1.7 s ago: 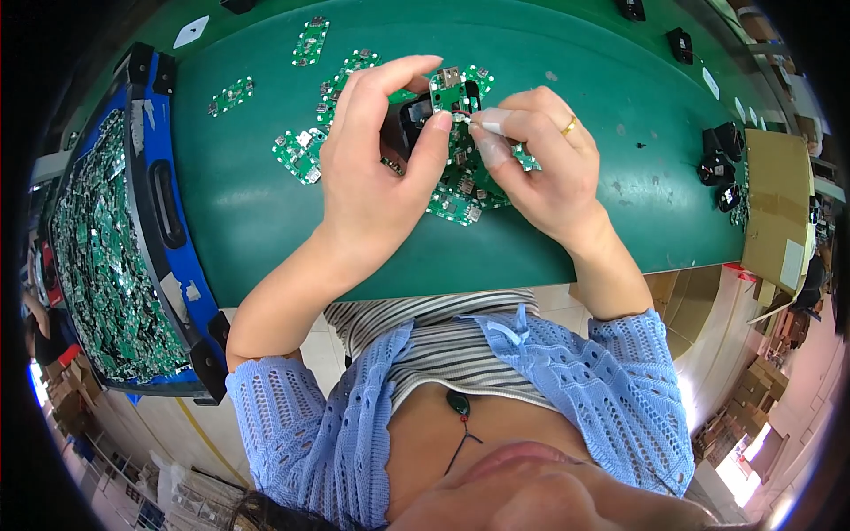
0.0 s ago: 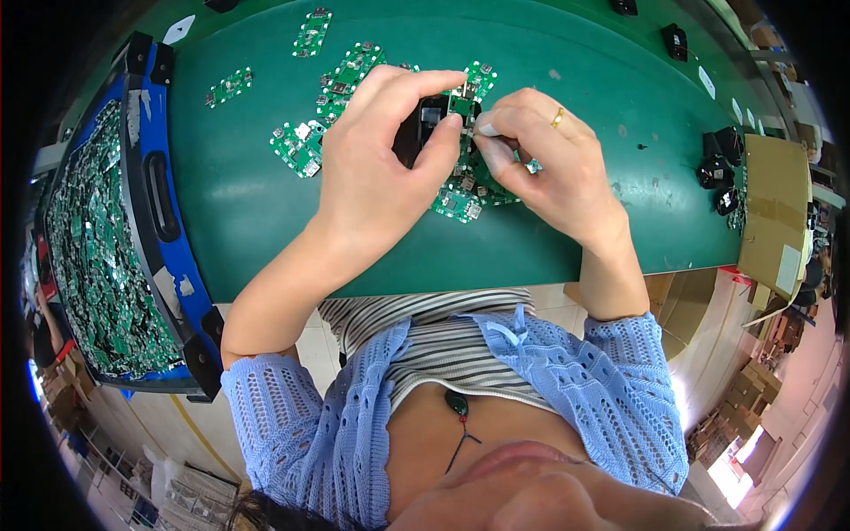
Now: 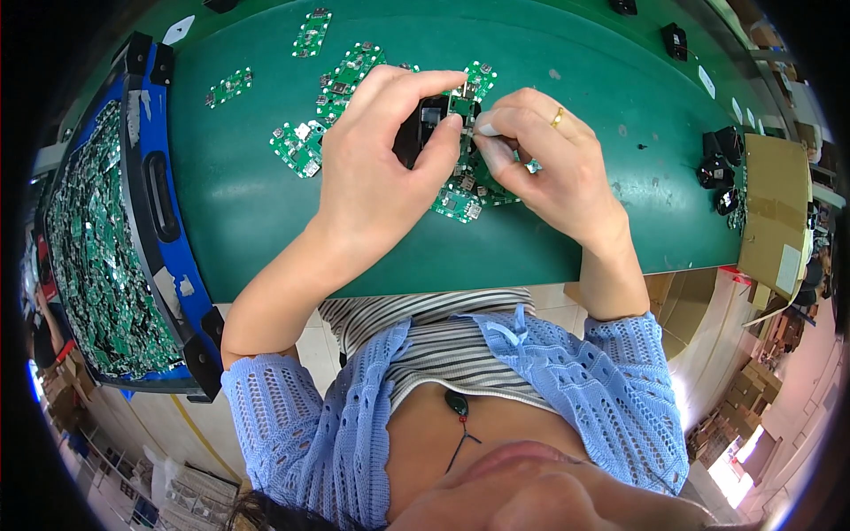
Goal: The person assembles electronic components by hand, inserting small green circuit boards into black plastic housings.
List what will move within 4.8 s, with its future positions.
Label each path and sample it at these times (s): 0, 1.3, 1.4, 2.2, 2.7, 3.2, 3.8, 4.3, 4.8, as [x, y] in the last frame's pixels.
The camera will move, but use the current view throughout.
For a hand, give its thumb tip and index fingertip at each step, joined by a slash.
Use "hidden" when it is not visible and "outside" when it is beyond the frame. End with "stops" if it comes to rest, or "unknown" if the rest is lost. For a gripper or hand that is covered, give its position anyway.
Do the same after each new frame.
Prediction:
black plastic housing: [425, 126] [443, 94] [447, 88] [431, 94] [462, 106] [477, 104] [478, 16] outside outside
green circuit board: [462, 113] [451, 95] [448, 85] [425, 144] [475, 110] [473, 101] [454, 23] outside hidden
black plastic housing: [623, 5] [623, 5] [623, 5] [623, 5] [623, 5] [623, 5] [623, 5] outside [494, 6]
left hand: [452, 122]/[458, 79] [435, 88]/[431, 48] [436, 84]/[427, 39] [450, 105]/[457, 80] [445, 102]/[462, 70] [464, 117]/[460, 63] [459, 12]/outside outside [461, 1]/[468, 24]
right hand: [485, 142]/[492, 127] [463, 119]/[497, 83] [468, 113]/[496, 69] [475, 151]/[466, 129] [481, 122]/[495, 107] [478, 111]/[503, 108] [477, 44]/[481, 15] outside [524, 6]/outside

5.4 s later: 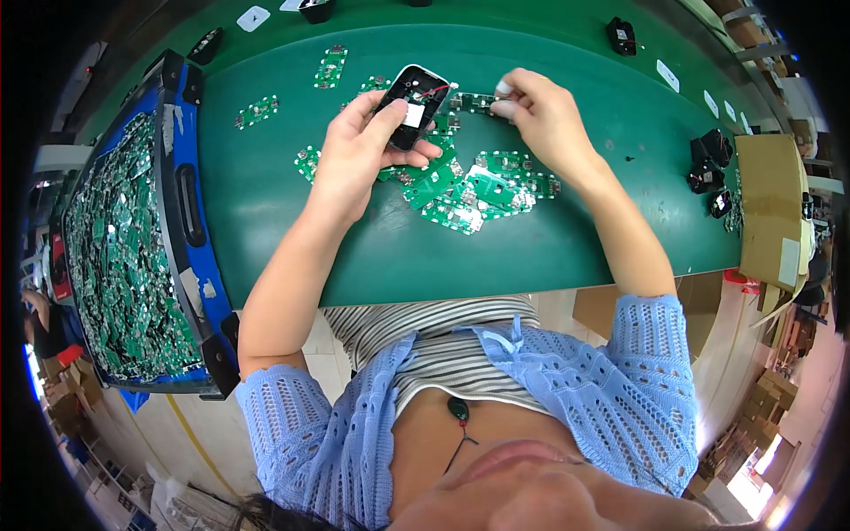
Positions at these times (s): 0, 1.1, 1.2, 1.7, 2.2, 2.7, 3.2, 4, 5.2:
black plastic housing: [413, 106] [435, 119] [438, 119] [455, 152] [433, 124] [431, 132] [425, 138] [429, 143] [458, 122]
green circuit board: [475, 102] [439, 108] [438, 106] [471, 126] [470, 143] [467, 128] [456, 128] [455, 124] [470, 104]
left hand: [403, 97]/[413, 99] [426, 101]/[433, 106] [422, 97]/[436, 110] [461, 119]/[456, 124] [455, 124]/[480, 94] [457, 122]/[453, 111] [446, 131]/[441, 101] [445, 134]/[449, 96] [452, 136]/[449, 78]
right hand: [500, 105]/[499, 89] [467, 126]/[484, 100] [468, 122]/[485, 75] [479, 112]/[480, 95] [485, 134]/[490, 124] [479, 130]/[488, 123] [480, 142]/[492, 132] [481, 150]/[480, 134] [487, 127]/[499, 97]

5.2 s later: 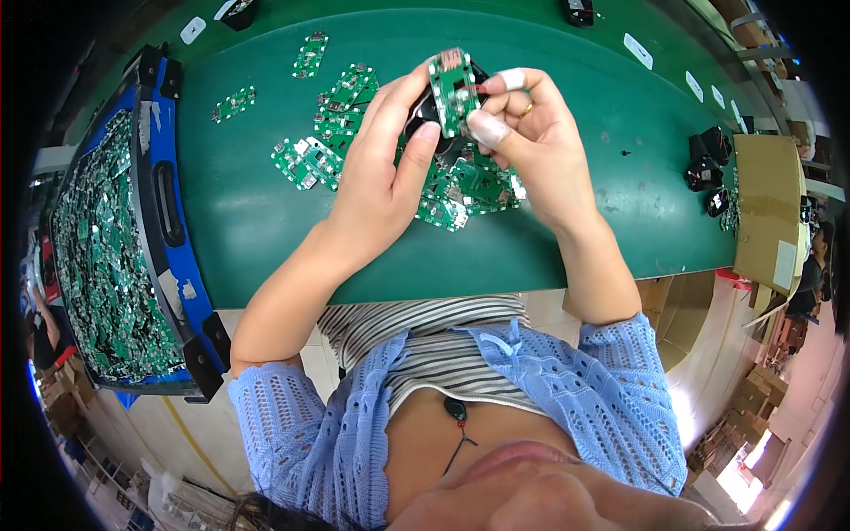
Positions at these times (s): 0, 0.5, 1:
green circuit board: [454, 93] [419, 163] [426, 136]
left hand: [435, 127]/[433, 64] [425, 139]/[431, 99] [421, 123]/[420, 90]
right hand: [474, 117]/[488, 85] [454, 177]/[459, 141] [459, 146]/[453, 128]

